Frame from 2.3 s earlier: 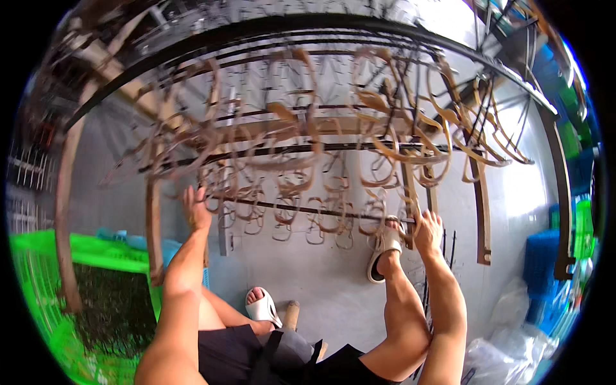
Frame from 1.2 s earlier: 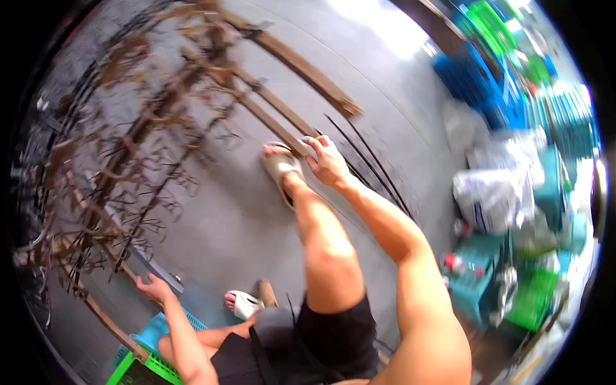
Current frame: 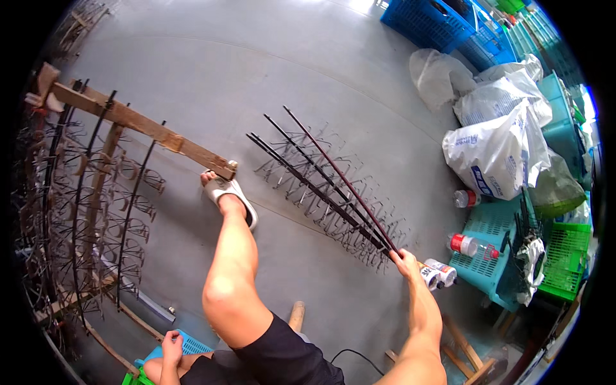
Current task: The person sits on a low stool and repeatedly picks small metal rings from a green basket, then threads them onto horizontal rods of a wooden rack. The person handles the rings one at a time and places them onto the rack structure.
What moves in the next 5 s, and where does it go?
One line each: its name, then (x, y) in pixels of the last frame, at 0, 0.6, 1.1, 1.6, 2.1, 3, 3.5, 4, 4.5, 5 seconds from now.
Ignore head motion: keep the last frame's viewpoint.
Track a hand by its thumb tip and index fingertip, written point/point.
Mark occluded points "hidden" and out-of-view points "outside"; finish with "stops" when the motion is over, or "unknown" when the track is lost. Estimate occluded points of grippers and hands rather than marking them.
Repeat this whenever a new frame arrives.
dark red rod with wire hooks: (345, 179) (335, 206) (352, 177) (425, 115) (172, 294) (191, 223) (192, 214) (168, 248) stops
brown eyeglass frame: hidden hidden hidden hidden hidden hidden (159, 378) outside outside (179, 373)
left hand: (179, 337)/(177, 334) (184, 329)/(183, 325) (174, 322)/(174, 319) (131, 332)/(140, 297) (113, 345)/(116, 340) (175, 378)/(158, 374) (160, 380)/(153, 379) outside outside outside/(177, 375)
right hand: (392, 253)/(397, 257) (367, 286)/(366, 291) (378, 274)/(375, 277) (471, 313)/(474, 314) (415, 227)/(433, 215) (211, 120)/(205, 115) (222, 109)/(199, 92) (161, 358)/(151, 356) outside (171, 365)/(164, 360)

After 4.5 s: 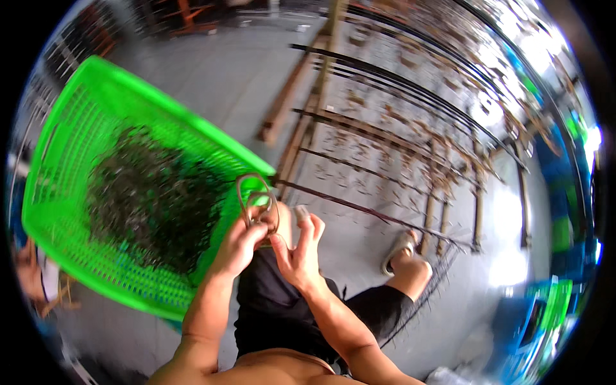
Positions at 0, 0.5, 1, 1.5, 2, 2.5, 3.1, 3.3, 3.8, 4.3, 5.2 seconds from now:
brown eyeglass frame: (257, 202) (396, 283) (475, 239) (465, 237) (466, 238) (474, 239) stops
brown eyeglass frame: (257, 210) (368, 281) (393, 282) (383, 273) (388, 266) (433, 259) (450, 234) (450, 230) (447, 230) (455, 234) (455, 234)
brown eyeglass frame: hidden hidden hidden hidden hidden hidden hidden hidden (191, 200) (348, 263) (436, 223)
brown eyeglass frame: hidden hidden hidden hidden hidden hidden hidden hidden hidden (301, 307) (332, 297)
brown eyeglass frame: hidden hidden hidden hidden hidden hidden hidden hidden hidden (317, 218) (341, 244)
left hand: (263, 224)/(274, 218) (359, 282)/(370, 275) (383, 270)/(384, 269) (372, 263)/(370, 264) (375, 258)/(377, 260) (326, 217)/(331, 211) (204, 214)/(202, 211) (202, 205)/(196, 199) (180, 192)/(178, 177) (291, 249)/(300, 231) (328, 277)/(330, 264)
right hand: (277, 234)/(299, 210) (407, 278)/(409, 272) (481, 250)/(476, 246) (472, 243)/(471, 237) (472, 242)/(471, 238) (440, 265)/(436, 263) (460, 244)/(455, 241) (456, 239)/(451, 236) (456, 235)/(452, 233) (387, 250)/(401, 225) (441, 228)/(443, 224)

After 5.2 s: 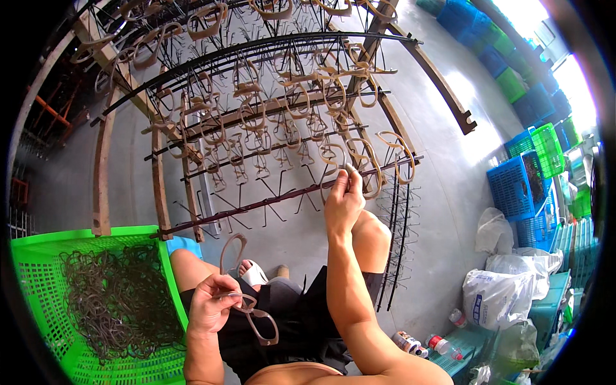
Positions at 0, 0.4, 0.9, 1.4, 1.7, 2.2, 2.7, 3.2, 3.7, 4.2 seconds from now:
brown eyeglass frame: (333, 171) (329, 175) (323, 174) (317, 177) (323, 177) stops
brown eyeglass frame: (252, 316) (239, 301) (243, 312) (226, 302) (228, 306) (300, 206) (285, 187) (274, 189) stops
brown eyeglass frame: (231, 262) (211, 251) (218, 253) (184, 239) (195, 228) (155, 236) (198, 254) (179, 282) (185, 274) (220, 270)
left hand: (237, 299)/(231, 286) (244, 304)/(237, 297) (217, 319)/(213, 309) (201, 318)/(183, 295) (198, 314)/(172, 291) (161, 279)/(165, 280) (196, 282)/(185, 260) (164, 289)/(159, 275) (177, 293)/(186, 269) (194, 282)/(204, 269)
right hand: (344, 172)/(347, 165) (344, 176)/(341, 170) (339, 178)/(333, 169) (334, 178)/(332, 168) (332, 193)/(346, 180) (320, 233)/(310, 210) (304, 196)/(300, 184) (285, 195)/(283, 184) stops

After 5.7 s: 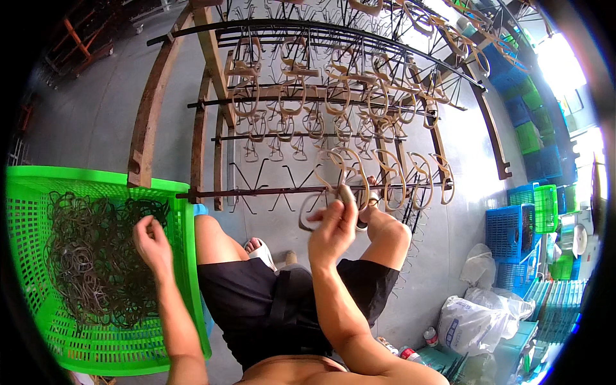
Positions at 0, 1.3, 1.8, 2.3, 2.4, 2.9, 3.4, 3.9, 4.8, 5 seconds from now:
dark red rod with wire hooks: (318, 190) (318, 190) (318, 190) (318, 190) (318, 190) (318, 190) (318, 190) (318, 190) (327, 180) (326, 184)
brown eyeglass frame: (324, 200) (305, 180) (298, 199) stops
brown eyeglass frame: hidden (144, 232) (208, 262) (261, 184) (258, 185) (258, 184) (253, 183) (239, 184) (262, 210) (253, 203)
brown eyeglass frame: hidden (146, 238) (199, 270) (155, 236) (161, 236) (166, 240) (167, 241) (166, 229) (193, 233) (259, 288)
left hand: (154, 222)/(149, 218) (160, 252)/(154, 263) (209, 282)/(199, 275) (147, 243)/(139, 224) (151, 244)/(138, 227) (161, 254)/(149, 237) (164, 255)/(152, 237) (154, 256)/(145, 241) (179, 282)/(169, 260) (224, 294)/(230, 281)
right hand: (336, 202)/(342, 188) (308, 191)/(319, 177) (205, 268)/(216, 233) (272, 183)/(276, 172) (272, 180)/(267, 175) (272, 179)/(273, 169) (269, 180)/(259, 181) (245, 188)/(250, 174) (270, 236)/(277, 226) (288, 268)/(294, 246)

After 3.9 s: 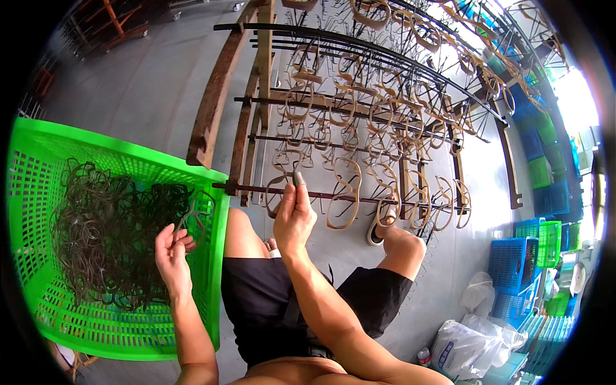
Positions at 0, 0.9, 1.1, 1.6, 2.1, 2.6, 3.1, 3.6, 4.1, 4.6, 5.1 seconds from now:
brown eyeglass frame: (285, 183) (297, 211) (290, 203) stops
brown eyeglass frame: (195, 216) (235, 223) (291, 285) (315, 283) (454, 207) (444, 199) (444, 201) (454, 204) stops
brown eyeglass frame: hidden hidden hidden hidden hidden (147, 228) (168, 224) (358, 280) (401, 257) (442, 199) (429, 197)
brown eyeglass frame: hidden hidden hidden hidden hidden hidden (167, 234) (345, 311) (371, 277) (364, 279) (336, 276)
brown eyeglass frame: hidden hidden hidden hidden hidden hidden (165, 242) (346, 336) (383, 312) (367, 328) (338, 305)
left hand: (179, 241)/(172, 225) (212, 270)/(205, 246) (255, 288)/(263, 275) (263, 249)/(265, 239) (162, 204)/(163, 190) (126, 214)/(129, 215) (127, 230)/(135, 228) (317, 270)/(318, 274) (372, 287)/(363, 279) (366, 290)/(356, 287) (315, 291)/(332, 274)
right hand: (289, 188)/(295, 176) (300, 238)/(307, 229) (318, 270)/(326, 250) (347, 283)/(338, 279) (466, 214)/(463, 210) (458, 202)/(454, 198) (459, 201)/(454, 197) (395, 265)/(402, 246) (398, 272)/(387, 252) (439, 217)/(440, 212) (437, 199)/(433, 194)

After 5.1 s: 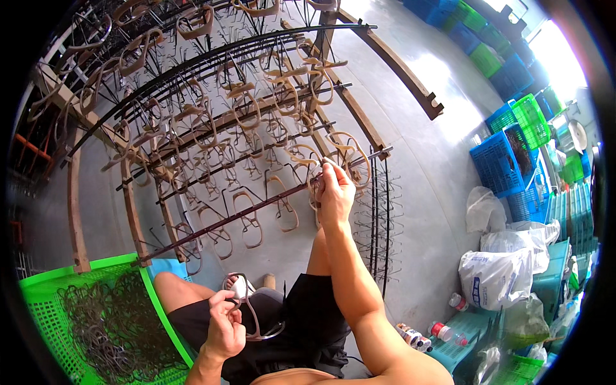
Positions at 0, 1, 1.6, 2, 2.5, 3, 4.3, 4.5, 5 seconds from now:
brown eyeglass frame: (244, 300) (256, 294) (284, 222) (279, 187) (261, 192) (269, 187) (276, 193) stops
brown eyeglass frame: (260, 327) (246, 315) (259, 263) (230, 279) (225, 278) (209, 271) (219, 266) (213, 278) (232, 203)
left hand: (235, 320)/(231, 303) (243, 303)/(234, 296) (255, 273)/(256, 261) (213, 296)/(208, 286) (201, 296)/(199, 285) (189, 302)/(188, 289) (195, 292)/(195, 283) (151, 289)/(156, 276) (150, 295)/(139, 292)
right hand: (326, 166)/(320, 163) (267, 299)/(262, 275) (273, 256)/(288, 223) (291, 185)/(292, 180) (273, 186)/(270, 182) (282, 182)/(274, 185) (232, 258)/(248, 230) (223, 264)/(222, 262) (248, 197)/(244, 196)

